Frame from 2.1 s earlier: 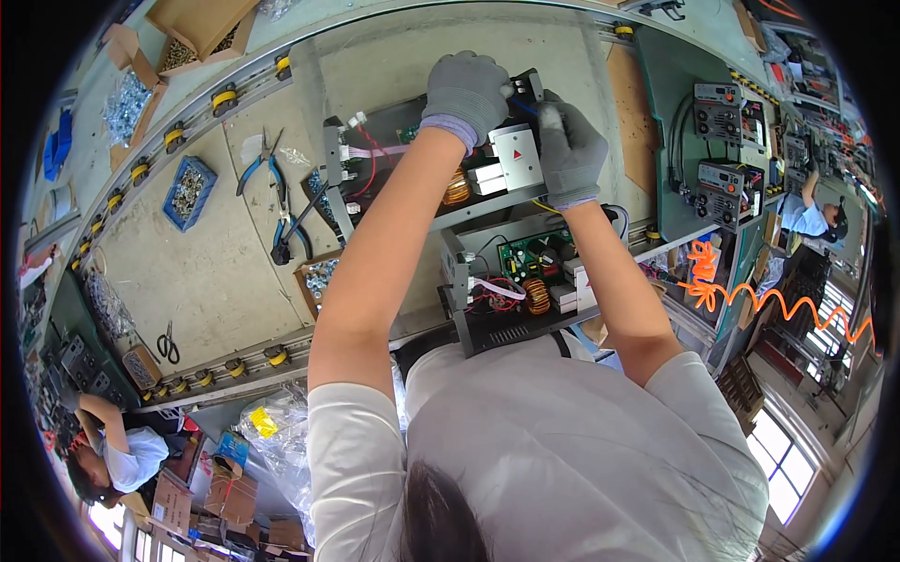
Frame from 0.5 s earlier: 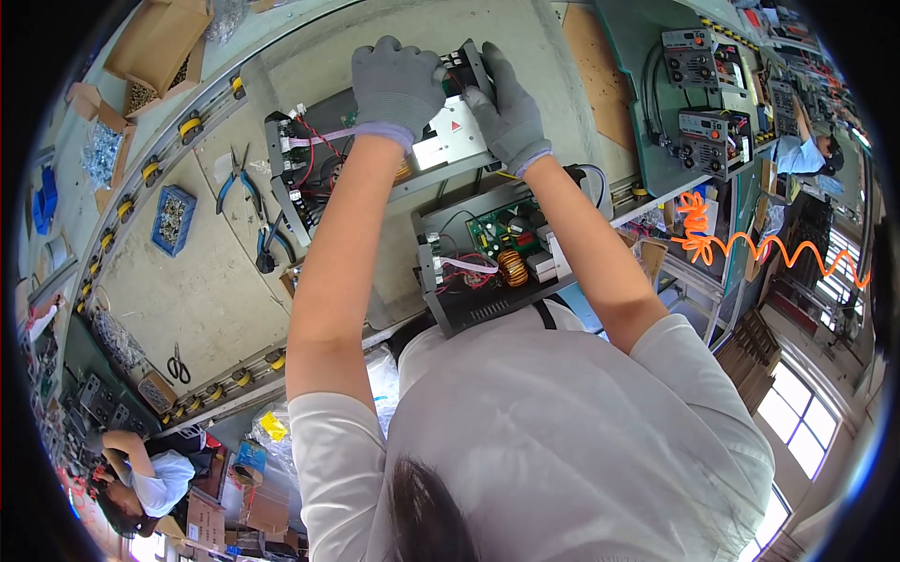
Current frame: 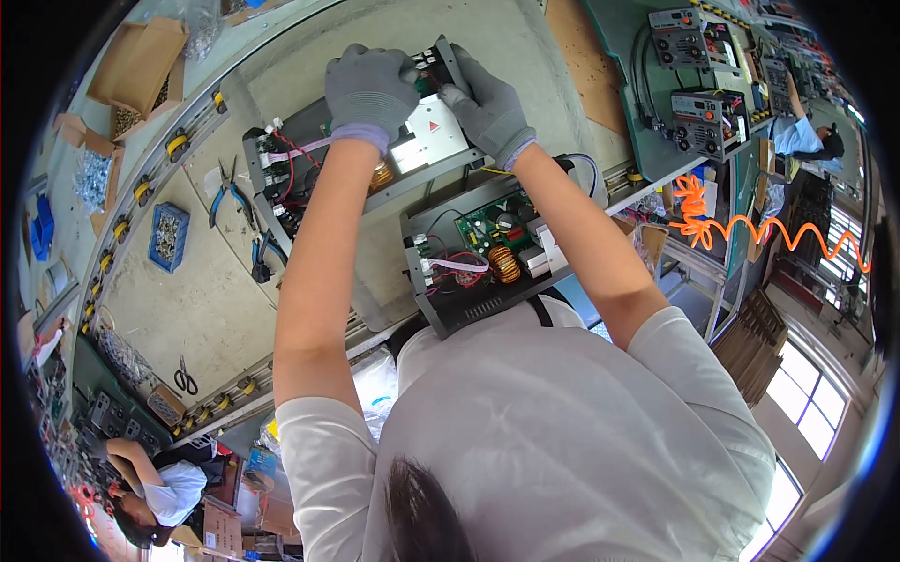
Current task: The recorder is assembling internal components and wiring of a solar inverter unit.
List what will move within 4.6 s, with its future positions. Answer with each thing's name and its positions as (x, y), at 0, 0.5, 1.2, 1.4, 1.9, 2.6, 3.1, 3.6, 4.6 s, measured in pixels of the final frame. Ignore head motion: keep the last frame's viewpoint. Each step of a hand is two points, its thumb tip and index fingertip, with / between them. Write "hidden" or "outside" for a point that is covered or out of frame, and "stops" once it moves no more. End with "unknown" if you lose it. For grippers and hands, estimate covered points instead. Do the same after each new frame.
left hand: (408, 72)/(404, 66) (413, 69)/(401, 63) (414, 69)/(404, 62) (412, 67)/(403, 60) (319, 64)/(327, 54) (394, 72)/(390, 61) (398, 65)/(397, 58) (408, 61)/(409, 52) (407, 73)/(406, 62)
right hand: (448, 91)/(455, 51) (444, 90)/(456, 53) (441, 92)/(453, 56) (441, 91)/(453, 56) (435, 89)/(446, 52) (437, 82)/(442, 73) (458, 80)/(465, 75) (444, 93)/(447, 83) (436, 89)/(466, 43)

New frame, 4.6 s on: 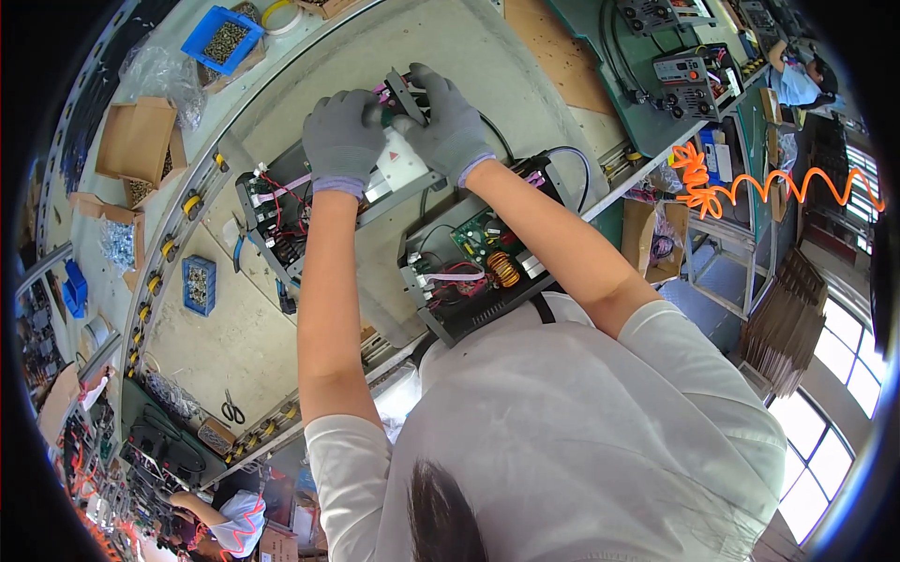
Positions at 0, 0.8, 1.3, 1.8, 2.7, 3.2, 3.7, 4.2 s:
left hand: (373, 109)/(370, 100) (383, 99)/(376, 93) (270, 192)/(264, 173) (283, 212)/(268, 196) (237, 260)/(238, 243) (271, 213)/(269, 202) (261, 237)/(265, 223) (276, 229)/(279, 223)
right hand: (401, 119)/(418, 69) (407, 116)/(411, 82) (417, 110)/(421, 78) (368, 151)/(342, 134) (306, 205)/(288, 208) (304, 191)/(283, 183) (318, 211)/(311, 202) (304, 210)/(301, 202)

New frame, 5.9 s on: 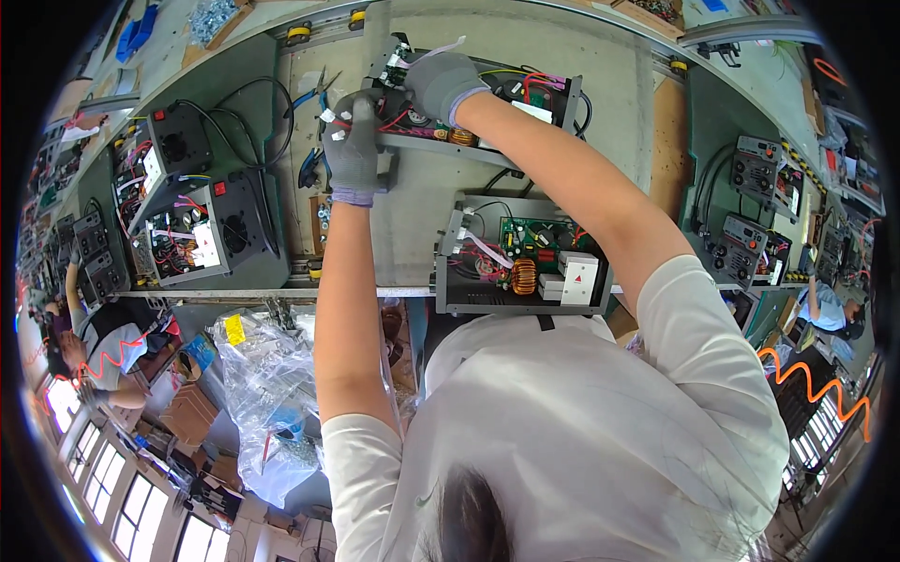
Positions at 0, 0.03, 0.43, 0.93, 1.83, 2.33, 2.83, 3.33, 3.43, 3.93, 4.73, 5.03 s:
left hand: (362, 99)/(377, 98) (364, 100)/(378, 99) (369, 105)/(379, 104) (366, 111)/(363, 97) (352, 100)/(358, 90) (369, 102)/(363, 91) (339, 99)/(355, 84) (342, 101)/(358, 86) (343, 102)/(360, 86) (345, 99)/(358, 87) (350, 98)/(357, 84) (397, 87)/(383, 58)
right hand: (414, 92)/(417, 88) (415, 94)/(418, 88) (416, 90)/(420, 77) (433, 62)/(440, 49) (426, 109)/(421, 99) (377, 80)/(376, 70) (420, 91)/(420, 86) (417, 92)/(420, 86) (417, 91)/(419, 84) (415, 94)/(419, 86) (403, 90)/(403, 83) (399, 101)/(395, 91)

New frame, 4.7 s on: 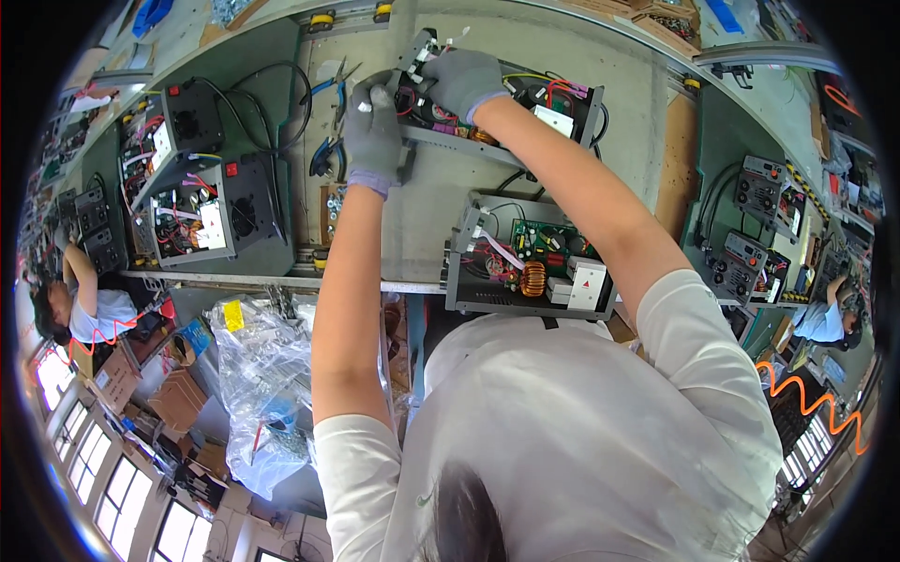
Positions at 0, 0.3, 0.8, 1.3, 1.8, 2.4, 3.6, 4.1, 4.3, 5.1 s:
left hand: (380, 86)/(387, 74) (428, 80)/(417, 50) (429, 61)/(434, 45) (395, 38)/(402, 36) (394, 43)/(404, 41) (396, 42)/(409, 41) (389, 41)/(401, 37) (373, 45)/(388, 40) (369, 46)/(385, 41) (373, 45)/(393, 41)
right hand: (431, 84)/(431, 78) (428, 95)/(424, 85) (457, 58)/(459, 57) (447, 55)/(445, 48) (448, 64)/(449, 65) (449, 66)/(451, 62) (452, 46)/(453, 46) (434, 59)/(443, 56) (421, 78)/(421, 73) (422, 81)/(426, 77)

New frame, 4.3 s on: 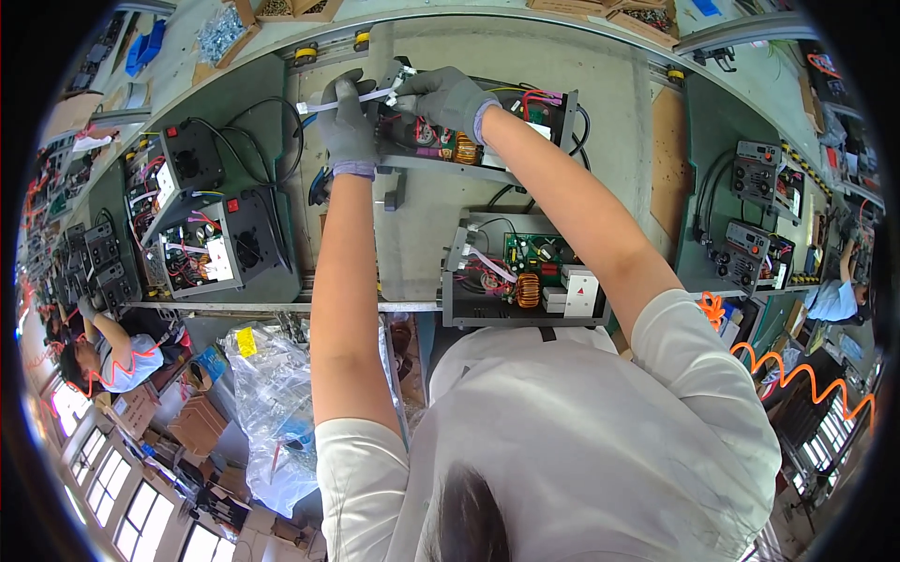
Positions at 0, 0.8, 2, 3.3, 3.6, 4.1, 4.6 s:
left hand: (342, 81)/(359, 73) (346, 80)/(365, 73) (428, 100)/(429, 75) (429, 131)/(420, 119) (433, 131)/(420, 118) (433, 130)/(424, 119) (424, 130)/(414, 125)
right hand: (396, 106)/(397, 100) (398, 109)/(403, 103) (445, 96)/(444, 86) (525, 87)/(523, 74) (522, 89)/(523, 73) (522, 86)/(518, 74) (518, 87)/(516, 74)

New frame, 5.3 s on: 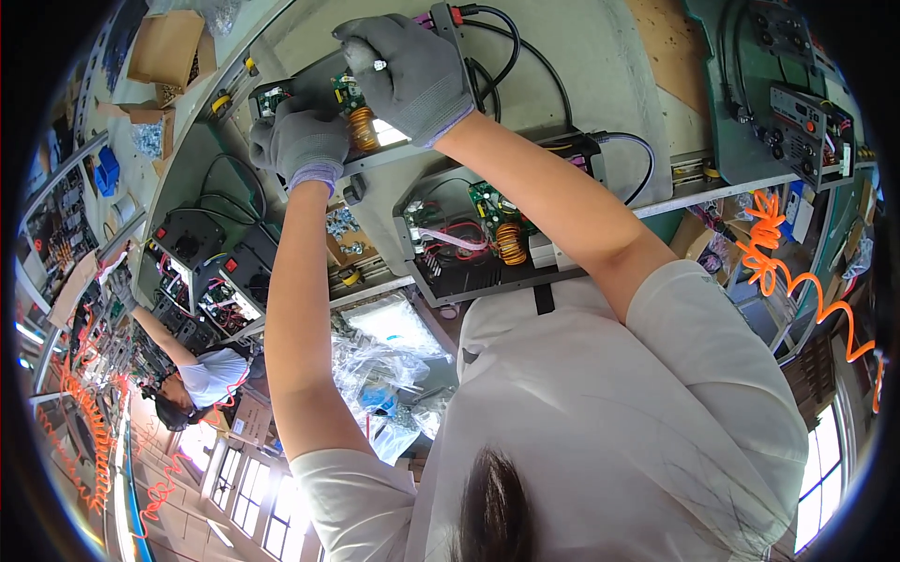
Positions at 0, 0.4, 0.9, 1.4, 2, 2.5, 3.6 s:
open gray inverter chassis with wiring: (360, 101) (358, 101) (361, 100) (355, 103) (358, 103) (352, 105) (379, 99)
left hand: (334, 118)/(323, 116) (334, 118)/(317, 117) (339, 121)/(327, 115) (339, 117)/(316, 127) (328, 114)/(309, 113) (309, 108)/(299, 94) (290, 132)/(272, 132)
right hand: (352, 53)/(346, 36) (354, 63)/(345, 42) (351, 57)/(346, 43) (346, 60)/(341, 44) (347, 60)/(341, 45) (333, 93)/(313, 76) (291, 81)/(292, 74)

